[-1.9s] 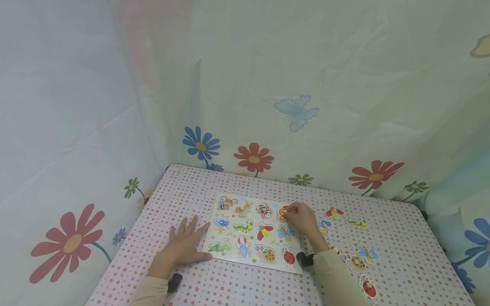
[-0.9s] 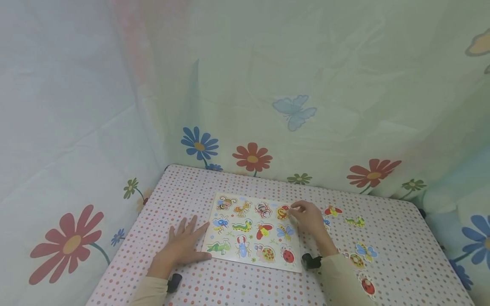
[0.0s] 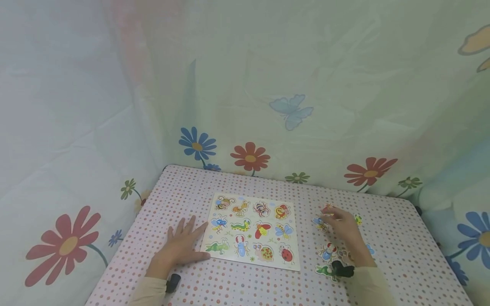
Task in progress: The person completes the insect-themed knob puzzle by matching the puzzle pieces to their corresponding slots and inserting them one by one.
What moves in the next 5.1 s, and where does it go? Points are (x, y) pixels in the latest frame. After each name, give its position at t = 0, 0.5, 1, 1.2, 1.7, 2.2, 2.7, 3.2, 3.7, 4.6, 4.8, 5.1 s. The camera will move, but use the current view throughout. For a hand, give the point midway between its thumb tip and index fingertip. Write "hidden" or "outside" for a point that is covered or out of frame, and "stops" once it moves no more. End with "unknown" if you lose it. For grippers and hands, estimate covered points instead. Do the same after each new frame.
blue dragonfly puzzle piece: (320, 223) (320, 223) (320, 223) (320, 223) (316, 222) (296, 218) (270, 214) (246, 215) (228, 218) (218, 222) stops
right hand: (333, 214) (333, 221) (333, 223) (332, 223) (329, 222) (309, 218) (281, 214) (258, 216) (240, 218) (229, 223) stops

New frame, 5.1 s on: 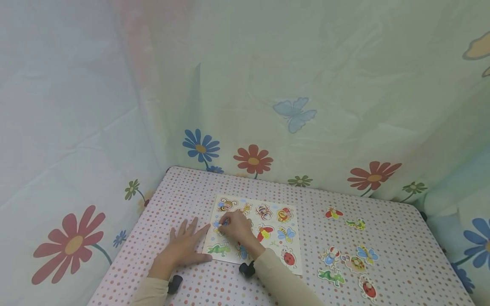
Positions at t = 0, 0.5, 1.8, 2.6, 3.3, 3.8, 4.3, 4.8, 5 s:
right hand: (230, 226) (230, 226) (302, 222) (352, 223) (372, 217) (368, 221) stops

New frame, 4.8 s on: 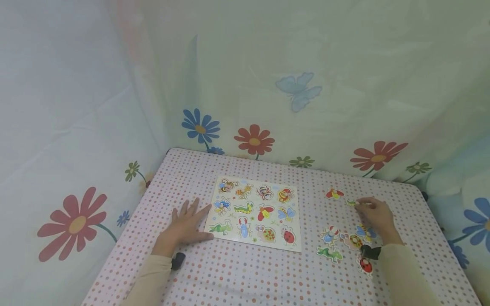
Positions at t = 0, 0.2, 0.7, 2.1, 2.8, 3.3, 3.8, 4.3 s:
green caterpillar puzzle piece: (355, 203) (353, 204) (334, 203) (261, 204) (246, 206) (243, 209) stops
right hand: (367, 203) (367, 203) (347, 201) (273, 204) (255, 206) stops

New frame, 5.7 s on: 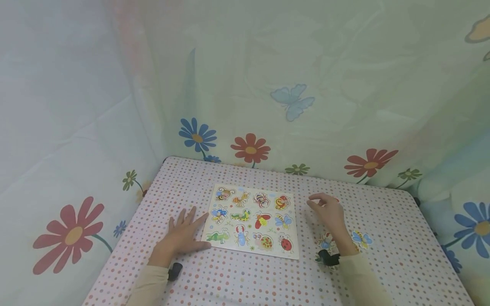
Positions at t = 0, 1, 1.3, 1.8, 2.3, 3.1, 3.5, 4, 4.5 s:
red-winged firefly puzzle piece: hidden (329, 200) (329, 200) (327, 201) (315, 202) (282, 210) (270, 214) (264, 218) (262, 220)
right hand: (320, 200) (343, 197) (342, 199) (340, 199) (325, 199) (293, 207) (280, 211) (274, 215) (272, 217)

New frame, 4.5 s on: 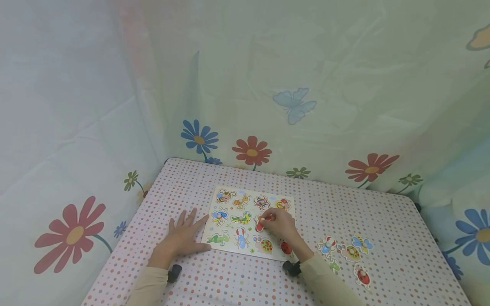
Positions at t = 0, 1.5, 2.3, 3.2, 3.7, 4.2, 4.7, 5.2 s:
right hand: (272, 220) (285, 210) (331, 215) (378, 234) (378, 241) (376, 243) (376, 243) (369, 236)

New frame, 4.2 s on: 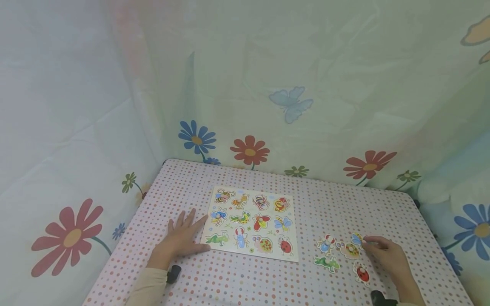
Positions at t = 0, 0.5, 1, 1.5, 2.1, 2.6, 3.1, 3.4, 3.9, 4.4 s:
blue butterfly puzzle piece: (361, 241) (360, 241) (355, 236) (330, 226) (297, 222) (285, 222) stops
right hand: (376, 241) (375, 240) (368, 234) (342, 225) (311, 220) (299, 221) (296, 224) (295, 224) (295, 224) (306, 221)

